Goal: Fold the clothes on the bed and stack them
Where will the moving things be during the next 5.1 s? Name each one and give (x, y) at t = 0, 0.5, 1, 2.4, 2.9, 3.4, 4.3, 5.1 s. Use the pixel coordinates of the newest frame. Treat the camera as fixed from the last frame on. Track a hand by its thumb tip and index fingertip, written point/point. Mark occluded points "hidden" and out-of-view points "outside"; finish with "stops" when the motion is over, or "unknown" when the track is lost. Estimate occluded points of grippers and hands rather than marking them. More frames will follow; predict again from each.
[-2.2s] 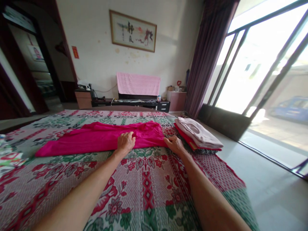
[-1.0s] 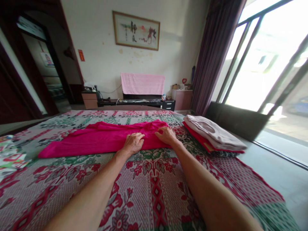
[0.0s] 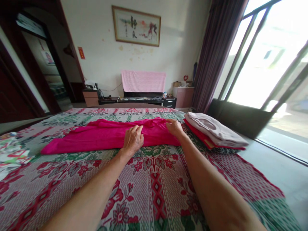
left hand: (142, 134)/(144, 126) (148, 141)/(146, 134) (149, 143)/(147, 133) (150, 146)/(151, 148) (157, 147)/(158, 148) (156, 148)/(157, 151) (150, 143)/(143, 137) (148, 143)/(146, 136)
right hand: (167, 124)/(165, 122) (166, 127)/(163, 126) (165, 130)/(162, 129) (183, 143)/(178, 144) (170, 141)/(166, 139) (168, 140)/(166, 143) (164, 138)/(160, 136) (156, 139)/(151, 134)

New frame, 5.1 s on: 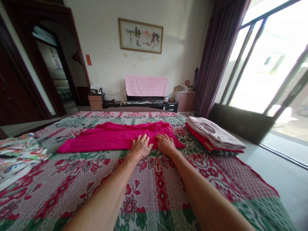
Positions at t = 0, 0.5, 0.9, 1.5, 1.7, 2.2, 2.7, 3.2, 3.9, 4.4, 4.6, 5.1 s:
left hand: (152, 145)/(150, 138) (152, 145)/(148, 137) (151, 145)/(146, 136) (151, 145)/(149, 138) (151, 145)/(148, 138) (150, 145)/(148, 138) (146, 143)/(145, 137) (136, 145)/(132, 139) (123, 145)/(122, 139) (77, 140)/(76, 138) (74, 142)/(70, 143) (73, 140)/(70, 144)
right hand: (159, 141)/(154, 137) (158, 141)/(155, 137) (158, 141)/(156, 136) (153, 141)/(149, 138) (153, 141)/(150, 138) (153, 142)/(150, 137) (153, 141)/(151, 137) (153, 141)/(151, 135) (142, 146)/(139, 142) (142, 146)/(139, 142) (142, 146)/(139, 142) (138, 137)/(137, 138)

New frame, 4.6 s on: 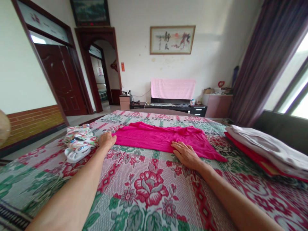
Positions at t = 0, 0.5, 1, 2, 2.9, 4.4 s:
right hand: (174, 150)/(170, 145) (168, 141)/(167, 141) (170, 141)/(168, 141) (169, 138)/(167, 135) (159, 146)/(156, 142) (200, 156)/(189, 149)

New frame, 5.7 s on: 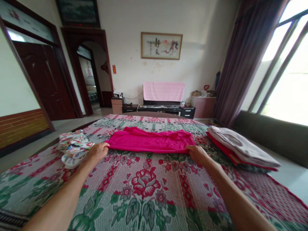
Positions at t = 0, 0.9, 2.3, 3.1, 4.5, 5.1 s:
magenta shirt: (151, 141) (148, 150) stops
left hand: (105, 147)/(110, 146) (102, 149)/(103, 152) (104, 144)/(107, 143) (113, 147)/(111, 141) (107, 140)/(107, 142) (109, 142)/(109, 144)
right hand: (191, 151)/(185, 153) (188, 152)/(182, 154) (179, 145)/(177, 145) (156, 150)/(154, 151) (156, 149)/(154, 150) (153, 152)/(150, 152)

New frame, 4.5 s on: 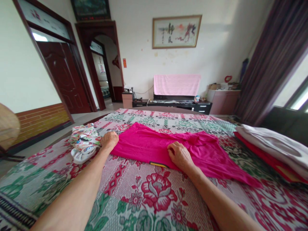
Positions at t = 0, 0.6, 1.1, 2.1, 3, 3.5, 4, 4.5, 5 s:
left hand: (116, 135)/(117, 137) (119, 137)/(118, 140) (122, 138)/(120, 140) (162, 156)/(161, 147) (188, 159)/(189, 152) (191, 163)/(190, 155) (191, 156)/(192, 152) (189, 156)/(188, 149) (188, 157)/(181, 148)
right hand: (170, 149)/(168, 150) (166, 152)/(163, 152) (170, 148)/(166, 147) (191, 148)/(188, 144) (230, 158)/(224, 156) (226, 159)/(221, 158) (212, 153)/(204, 147) (207, 147)/(204, 148) (200, 150)/(197, 150)

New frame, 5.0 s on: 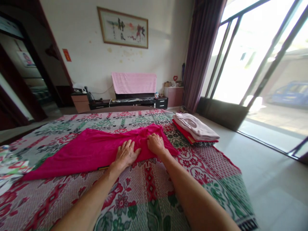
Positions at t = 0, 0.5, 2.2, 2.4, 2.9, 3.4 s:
left hand: (139, 149)/(134, 142) (139, 149)/(134, 143) (148, 151)/(150, 149) (145, 153)/(143, 146) (122, 144)/(122, 143) (114, 147)/(115, 144)
right hand: (147, 140)/(147, 140) (168, 139)/(169, 142) (174, 141)/(170, 142) (167, 143)/(165, 140) (146, 133)/(144, 129) (136, 127)/(136, 129)

